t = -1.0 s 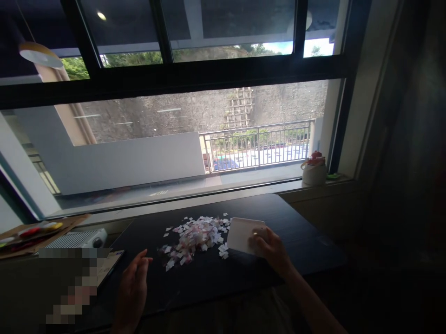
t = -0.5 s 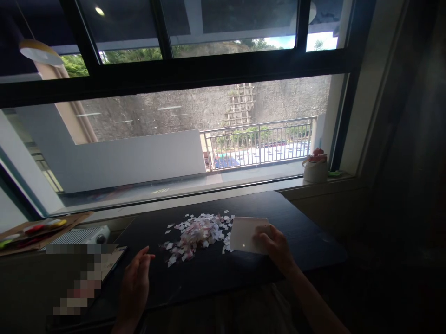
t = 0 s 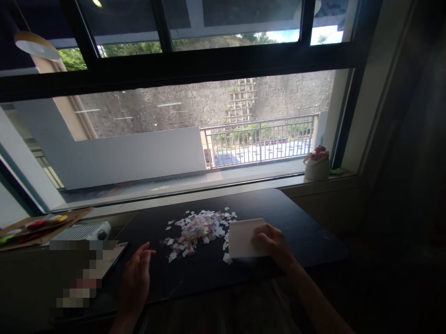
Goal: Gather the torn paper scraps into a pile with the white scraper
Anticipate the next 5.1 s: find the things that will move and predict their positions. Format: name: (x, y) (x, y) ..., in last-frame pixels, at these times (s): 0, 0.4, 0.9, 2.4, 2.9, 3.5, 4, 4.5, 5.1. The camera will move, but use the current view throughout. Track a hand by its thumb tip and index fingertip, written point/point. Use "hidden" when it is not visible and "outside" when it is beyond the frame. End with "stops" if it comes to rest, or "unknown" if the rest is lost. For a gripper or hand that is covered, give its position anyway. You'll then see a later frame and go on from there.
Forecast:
white plastic scraper: (247, 238) (248, 234) (256, 241) (252, 256) (258, 235) (259, 239) (251, 249) (251, 250) (255, 255)
right hand: (259, 234)/(257, 233) (258, 232)/(255, 232) (267, 235)/(264, 235) (264, 250)/(260, 247) (265, 232)/(266, 233) (266, 237)/(267, 236) (258, 247)/(260, 246) (261, 248)/(260, 246) (264, 252)/(265, 252)

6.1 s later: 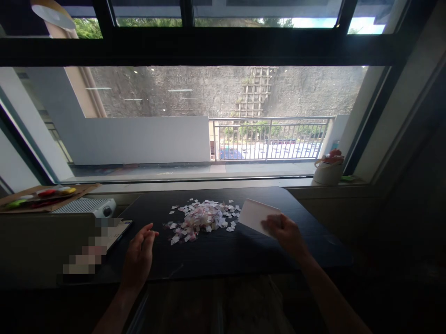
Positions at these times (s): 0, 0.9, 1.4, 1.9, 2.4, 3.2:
white plastic scraper: (259, 218) (260, 214) (253, 220) (238, 238) (238, 250) (256, 230)
right hand: (264, 218)/(267, 221) (266, 215)/(267, 217) (259, 222)/(262, 226) (246, 237)/(248, 238) (247, 247)/(248, 248) (263, 234)/(264, 233)

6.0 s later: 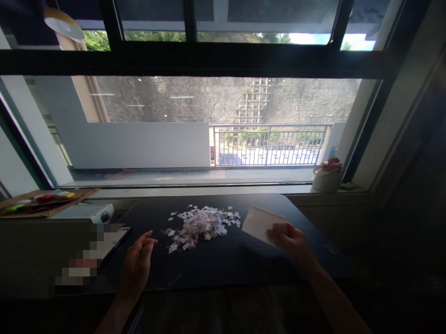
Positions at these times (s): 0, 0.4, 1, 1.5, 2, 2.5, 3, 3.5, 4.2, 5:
white plastic scraper: (264, 226) (255, 222) (249, 227) (258, 235) (256, 237) (254, 241) (250, 247) (246, 249) (245, 251) (244, 255)
right hand: (269, 229)/(269, 229) (261, 221)/(261, 222) (255, 229)/(255, 231) (269, 233)/(267, 233) (267, 236)/(265, 235) (263, 239)/(261, 239) (261, 240)/(259, 239) (257, 244)/(254, 239) (256, 247)/(253, 242) (255, 251)/(253, 247)

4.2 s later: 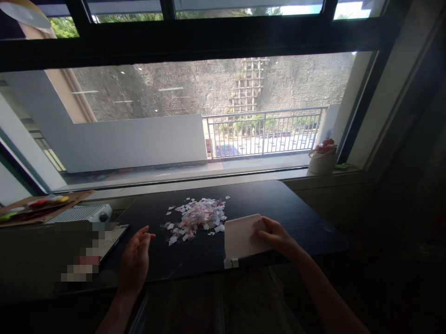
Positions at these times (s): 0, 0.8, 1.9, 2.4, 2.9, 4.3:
white plastic scraper: (244, 237) (243, 240) (254, 225) (251, 225) (253, 227) (253, 238)
right hand: (254, 232)/(251, 228) (253, 235)/(251, 232) (259, 222)/(261, 222) (261, 224)/(261, 223) (263, 224)/(262, 224) (265, 231)/(262, 230)

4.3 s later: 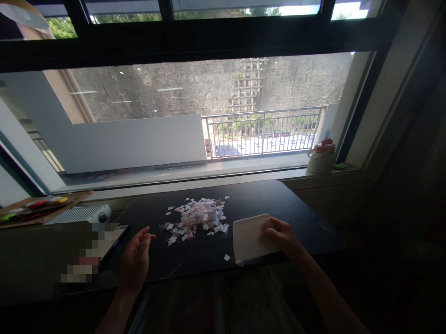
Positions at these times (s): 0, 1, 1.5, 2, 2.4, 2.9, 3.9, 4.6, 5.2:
white plastic scraper: (252, 238) (248, 233) (248, 237) (249, 239) (240, 226) (246, 233) (233, 241) (240, 232) (240, 248)
left hand: (147, 235)/(150, 231) (148, 234)/(150, 230) (148, 234)/(151, 231) (148, 234)/(151, 231) (149, 235)/(152, 232) (151, 235)/(152, 229) (200, 267)/(213, 255) (192, 263)/(201, 251) (167, 239)/(169, 230)
right hand: (265, 230)/(261, 230) (258, 229)/(257, 229) (259, 231)/(257, 231) (259, 231)/(258, 230) (250, 222)/(251, 225) (253, 232)/(255, 235) (244, 237)/(244, 240) (247, 232)/(248, 234) (248, 246)/(250, 249)

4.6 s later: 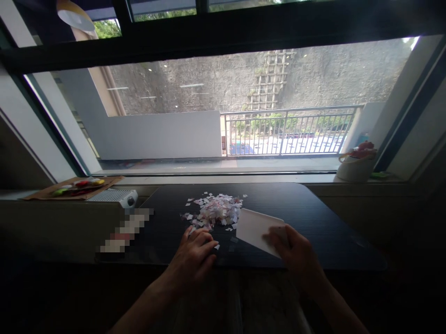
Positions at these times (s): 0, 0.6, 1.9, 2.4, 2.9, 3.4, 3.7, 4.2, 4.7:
white plastic scraper: (260, 232) (259, 249) (245, 253) (239, 235) (276, 244) (282, 241) (282, 245) (252, 237) (249, 244)
left hand: (210, 255)/(219, 245) (187, 228)/(189, 220) stops
right hand: (269, 233)/(268, 235) (269, 248)/(270, 251) (255, 250)/(254, 251) (247, 238)/(246, 238) (283, 240)/(285, 241) (291, 237)/(291, 237) (294, 240)/(290, 241) (259, 237)/(260, 238) (259, 244)/(259, 244)

